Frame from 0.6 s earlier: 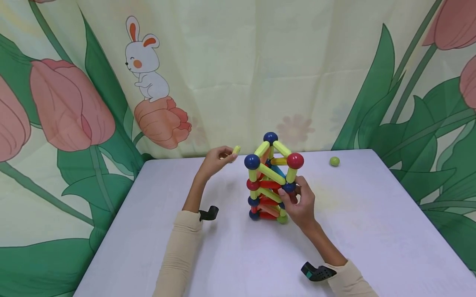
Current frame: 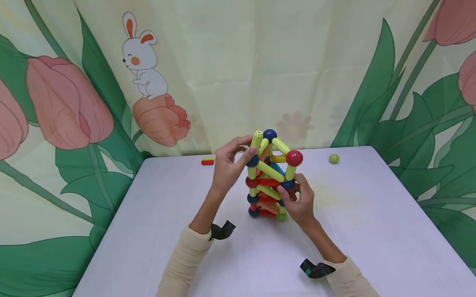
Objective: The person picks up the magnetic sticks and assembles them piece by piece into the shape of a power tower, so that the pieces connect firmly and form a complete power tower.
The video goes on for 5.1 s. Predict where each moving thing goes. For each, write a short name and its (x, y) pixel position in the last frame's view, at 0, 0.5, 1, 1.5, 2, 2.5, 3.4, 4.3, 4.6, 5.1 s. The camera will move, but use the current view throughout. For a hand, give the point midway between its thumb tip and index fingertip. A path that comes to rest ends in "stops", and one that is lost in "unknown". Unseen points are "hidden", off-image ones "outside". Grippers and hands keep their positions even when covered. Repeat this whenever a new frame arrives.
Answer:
long light green magnetic stick: (256, 142) (272, 155) (272, 161) (269, 160) (275, 160) stops
short red magnetic stick: (207, 163) (207, 163) (207, 163) (207, 163) (207, 163) (209, 162) (242, 128) (271, 122) stops
left hand: (258, 144) (276, 155) (278, 161) (273, 157) (214, 152) (213, 165) (247, 130) (271, 120) (250, 128) (231, 158)

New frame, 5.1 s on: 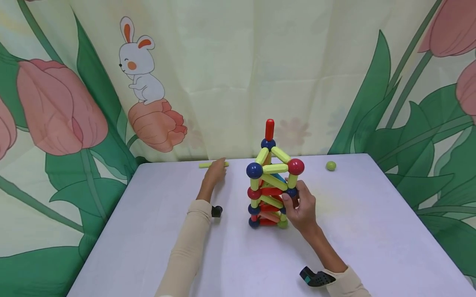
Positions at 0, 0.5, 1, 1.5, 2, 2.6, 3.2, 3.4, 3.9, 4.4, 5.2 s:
short light green magnetic stick: (224, 164) (227, 171) (241, 151) (251, 151) stops
short light green magnetic stick: (205, 165) (205, 165) (205, 165) hidden hidden (206, 165) (207, 169) (210, 170) (216, 186) (228, 220) (295, 154)
left hand: (228, 164) (231, 172) (244, 148) (254, 147) (238, 141) (209, 166) (211, 172) (210, 173) (216, 187) (231, 222) (302, 156)

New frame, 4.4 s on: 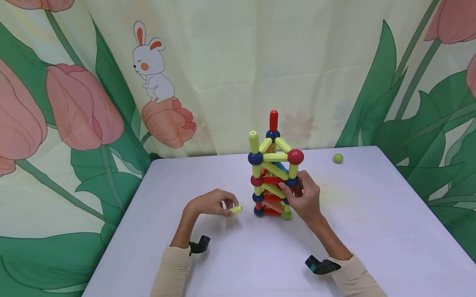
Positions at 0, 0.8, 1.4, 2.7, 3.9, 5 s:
short red magnetic stick: (274, 120) (274, 120) (274, 120) (274, 120) (270, 134) hidden
short light green magnetic stick: (234, 210) (295, 142) (295, 144) (295, 144) (295, 144) (286, 143)
green magnetic ball: (338, 158) (338, 158) (338, 158) (287, 102) (266, 125) (266, 125)
left hand: (238, 212) (301, 144) (242, 152) (260, 163) (263, 148) (262, 145)
right hand: (288, 181) (290, 182) (333, 158) (293, 102) (270, 132) (290, 143)

